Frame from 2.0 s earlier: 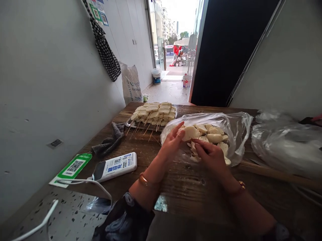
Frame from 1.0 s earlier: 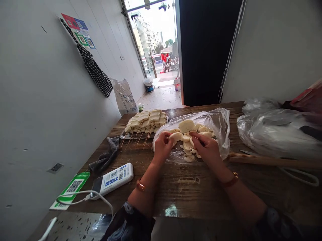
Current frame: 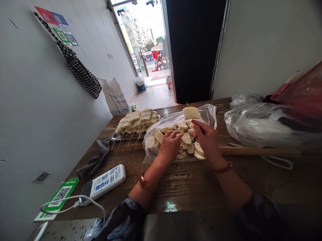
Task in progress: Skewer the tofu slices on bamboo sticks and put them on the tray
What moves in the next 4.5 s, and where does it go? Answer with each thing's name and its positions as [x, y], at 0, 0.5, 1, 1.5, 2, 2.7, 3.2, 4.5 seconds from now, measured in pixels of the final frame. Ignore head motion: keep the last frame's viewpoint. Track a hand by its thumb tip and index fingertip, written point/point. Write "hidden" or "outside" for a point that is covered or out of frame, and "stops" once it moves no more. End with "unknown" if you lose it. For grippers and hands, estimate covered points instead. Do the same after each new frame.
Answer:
pale tofu slice: [191, 113] [193, 111] [193, 110] [186, 117] [168, 140] [167, 143] [165, 142] [168, 142]
pale tofu slice: hidden hidden [186, 134] [165, 135] [148, 132] [150, 132] [154, 134] [152, 136]
thin bamboo skewer: [192, 120] [193, 118] [194, 118] [188, 124] [174, 145] stops
left hand: [180, 142]/[185, 136] [189, 139]/[183, 137] [185, 139]/[184, 130] [166, 137]/[165, 130] [148, 133]/[149, 128] [148, 133]/[151, 130] [154, 134]/[156, 131] [149, 136]/[157, 131]
right hand: [195, 126]/[191, 121] [197, 124]/[192, 120] [197, 124]/[192, 119] [190, 129]/[187, 124] [176, 149]/[173, 146] [174, 152]/[171, 148] [174, 151]/[171, 147] [174, 150]/[173, 149]

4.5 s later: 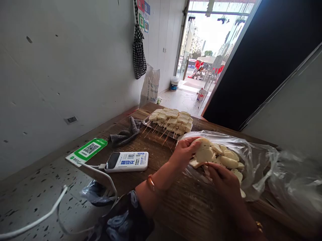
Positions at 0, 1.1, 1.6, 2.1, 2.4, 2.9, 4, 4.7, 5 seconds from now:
pale tofu slice: [204, 155] [201, 152] [221, 148] [266, 146] [264, 145] [262, 145] [205, 159] stops
pale tofu slice: [201, 143] [202, 143] [220, 138] [269, 134] [267, 134] [265, 133] [200, 149] stops
pale tofu slice: hidden hidden hidden hidden hidden [229, 154] [193, 137] [197, 139] [199, 142]
thin bamboo skewer: [207, 163] [206, 162] [225, 156] [264, 156] [261, 154] [260, 154] [211, 166] stops
left hand: [203, 142]/[205, 139] [206, 141]/[205, 139] [206, 140]/[205, 136] [223, 157]/[223, 155] [237, 162]/[237, 161] [233, 155]/[227, 151] [192, 136]/[191, 132] [197, 141]/[195, 137] [200, 143]/[199, 140]
right hand: [209, 167]/[205, 165] [208, 164]/[203, 161] [228, 159]/[221, 155] [266, 159]/[254, 154] [264, 159]/[254, 152] [264, 159]/[252, 153] [212, 168]/[207, 166] [210, 166]/[206, 165] [211, 167]/[206, 167]

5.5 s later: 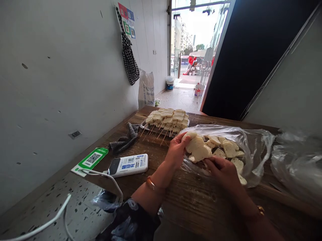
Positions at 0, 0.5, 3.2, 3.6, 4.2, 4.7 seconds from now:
pale tofu slice: [201, 153] [195, 148] hidden hidden hidden hidden
left hand: [192, 137]/[192, 132] [187, 134]/[188, 133] [201, 144]/[200, 144] [203, 145]/[201, 144] [201, 150]/[201, 149] [198, 151]/[199, 145]

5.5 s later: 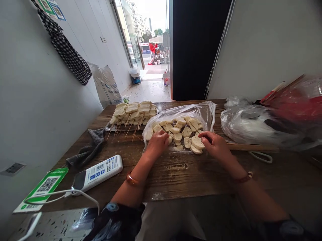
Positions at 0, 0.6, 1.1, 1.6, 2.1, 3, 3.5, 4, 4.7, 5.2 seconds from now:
pale tofu slice: [198, 142] [195, 142] [182, 134] [168, 134] [167, 135] [169, 136] [169, 137] [170, 139] [175, 140] [173, 141]
thin bamboo skewer: hidden [201, 131] [194, 125] [189, 129] [184, 144] [175, 150] [175, 151] [175, 150] [178, 148] [178, 150]
left hand: [166, 139]/[170, 139] [173, 140]/[177, 140] [176, 137]/[177, 135] [166, 133]/[169, 132] [167, 134]/[169, 130] [169, 134]/[170, 133] [169, 135]/[170, 132] [172, 136]/[172, 133] [178, 140]/[177, 134] [172, 138]/[175, 136]
right hand: [203, 139]/[199, 138] [196, 143]/[196, 137] [181, 132]/[183, 132] [187, 133]/[181, 135] [185, 149]/[181, 146] [179, 162]/[175, 152] [179, 162]/[174, 152] [179, 160]/[175, 152] [181, 158]/[177, 148] [180, 159]/[176, 151]

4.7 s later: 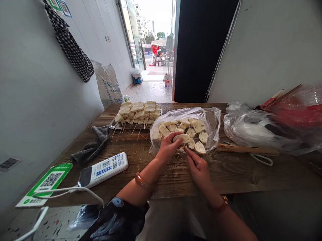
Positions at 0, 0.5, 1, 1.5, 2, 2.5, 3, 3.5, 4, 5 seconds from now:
pale tofu slice: [182, 139] [181, 140] [183, 142] [189, 147] [189, 145] [222, 146] [221, 147] [220, 145] [195, 153] [190, 157]
pale tofu slice: hidden hidden hidden hidden hidden [204, 148] [206, 150] [206, 140] [184, 136] [182, 140]
thin bamboo skewer: [185, 147] [184, 149] [186, 150] [191, 155] [190, 153] [223, 181] [225, 184] [224, 182] [198, 162] [192, 165]
left hand: [185, 139]/[183, 134] [181, 137]/[182, 135] [185, 140]/[186, 138] [191, 145]/[191, 144] [188, 141]/[189, 142] [189, 140]/[187, 141] [203, 148]/[197, 145] [203, 137]/[199, 134] [183, 136]/[181, 130] [183, 137]/[182, 137]
right hand: [187, 157]/[183, 147] [187, 158]/[183, 150] [188, 157]/[184, 150] [190, 156]/[186, 155] [190, 154]/[186, 155] [222, 154]/[216, 153] [224, 155]/[216, 155] [222, 154]/[214, 154] [199, 162]/[194, 162] [194, 166]/[191, 168]

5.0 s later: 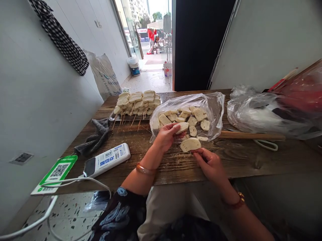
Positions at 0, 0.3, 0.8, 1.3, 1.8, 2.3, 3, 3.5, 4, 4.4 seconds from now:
pale tofu slice: [191, 145] [190, 144] [192, 143] [193, 145] [197, 146] [198, 145] [201, 147] [193, 143] [216, 138] [217, 137]
pale tofu slice: [182, 128] [182, 128] [188, 130] [185, 132] [185, 134] [187, 135] [191, 138] [189, 133] [216, 127] [217, 127]
thin bamboo skewer: [193, 153] [193, 152] [194, 151] [195, 153] [199, 153] [200, 153] [203, 154] [196, 150] [217, 165] [220, 163]
left hand: [182, 125]/[182, 126] [183, 126]/[182, 125] [189, 130]/[186, 126] [185, 127]/[190, 126] [187, 131]/[193, 129] [191, 133]/[195, 131] [195, 136]/[198, 136] [191, 131]/[193, 132] [177, 120]/[179, 120] [188, 132]/[193, 128]
right hand: [194, 154]/[192, 155] [194, 153]/[191, 156] [195, 151]/[191, 153] [196, 154]/[193, 153] [198, 155]/[196, 157] [199, 155]/[198, 155] [199, 154]/[200, 159] [197, 152]/[193, 152] [216, 147]/[212, 145] [219, 145]/[215, 144]

